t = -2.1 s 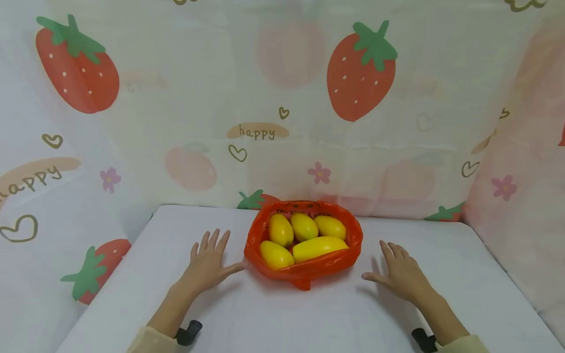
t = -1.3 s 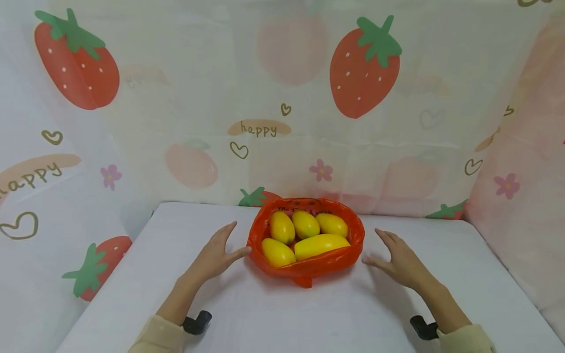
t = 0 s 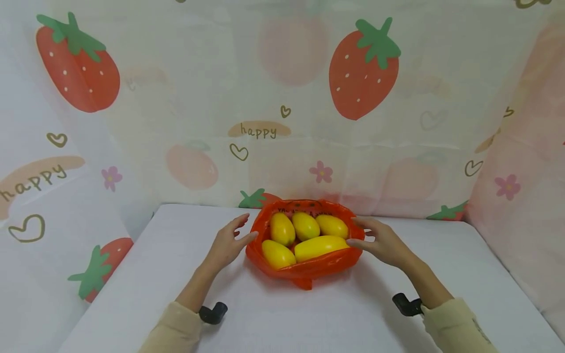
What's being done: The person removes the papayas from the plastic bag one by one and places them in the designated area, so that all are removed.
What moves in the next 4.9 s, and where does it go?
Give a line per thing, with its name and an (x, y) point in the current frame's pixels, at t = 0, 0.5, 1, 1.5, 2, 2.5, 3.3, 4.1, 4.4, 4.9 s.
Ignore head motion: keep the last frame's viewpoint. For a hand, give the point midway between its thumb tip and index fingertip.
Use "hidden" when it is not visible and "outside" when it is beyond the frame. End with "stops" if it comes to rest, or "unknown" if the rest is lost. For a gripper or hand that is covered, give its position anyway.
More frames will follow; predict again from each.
right hand: (340, 227) (334, 225) (325, 225) (319, 226) (315, 226) (313, 229) (313, 240) stops

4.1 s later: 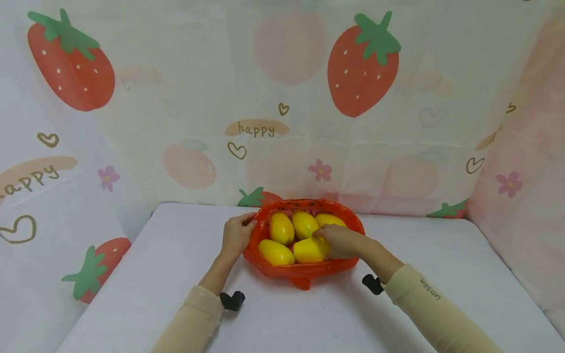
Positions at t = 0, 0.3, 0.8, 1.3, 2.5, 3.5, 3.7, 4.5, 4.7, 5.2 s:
large yellow papaya: (317, 249) (317, 249) (317, 250) (318, 245) (336, 222) (375, 207) (379, 210) (385, 226) (386, 229) (388, 232)
right hand: (313, 243) (313, 243) (312, 244) (314, 239) (327, 216) (363, 201) (367, 203) (373, 218) (372, 221) (375, 224)

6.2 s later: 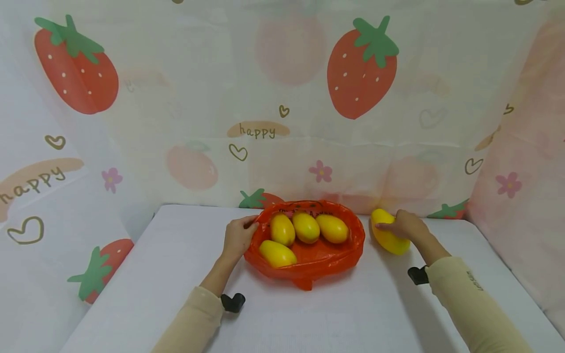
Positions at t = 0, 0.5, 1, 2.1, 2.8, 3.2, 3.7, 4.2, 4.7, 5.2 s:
right hand: (376, 223) (380, 220) (372, 203) (324, 211) (319, 217) (320, 222) (319, 221) (321, 224) (321, 221) (323, 215)

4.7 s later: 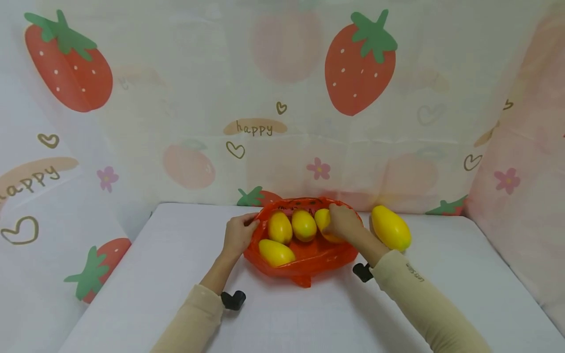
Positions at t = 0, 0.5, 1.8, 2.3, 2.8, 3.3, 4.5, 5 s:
yellow papaya with greenish tip: (330, 226) (332, 221) (341, 213) (353, 211) (364, 207) (380, 206) (420, 214) (424, 221)
right hand: (320, 219) (322, 213) (333, 206) (344, 205) (354, 202) (368, 200) (407, 207) (411, 213)

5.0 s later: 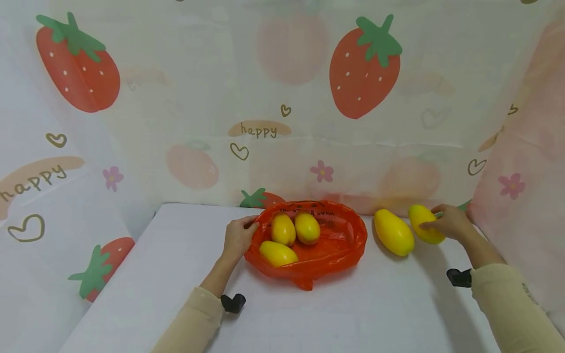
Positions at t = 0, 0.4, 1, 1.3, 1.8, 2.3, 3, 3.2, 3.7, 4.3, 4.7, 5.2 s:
right hand: (414, 216) (412, 222) (409, 226) (409, 225) (412, 223) (412, 219) (407, 214) (404, 212) (388, 208) (368, 206) (356, 202) (335, 203)

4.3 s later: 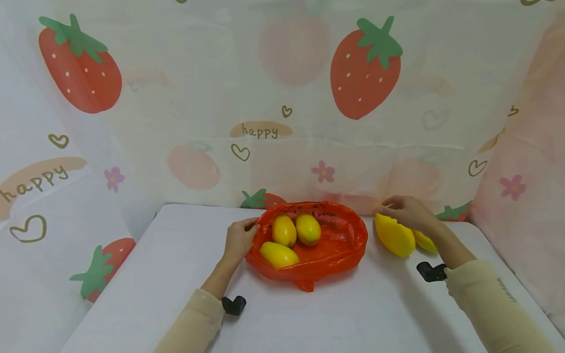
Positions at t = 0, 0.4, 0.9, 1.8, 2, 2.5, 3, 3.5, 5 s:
small yellow papaya: (308, 229) (308, 229) (308, 229) (308, 229) (308, 229) (307, 229) (308, 229) (308, 230) (322, 221)
right hand: (369, 207) (357, 202) (336, 204) (310, 216) (308, 220) (304, 221) (302, 220) (303, 221) (316, 212)

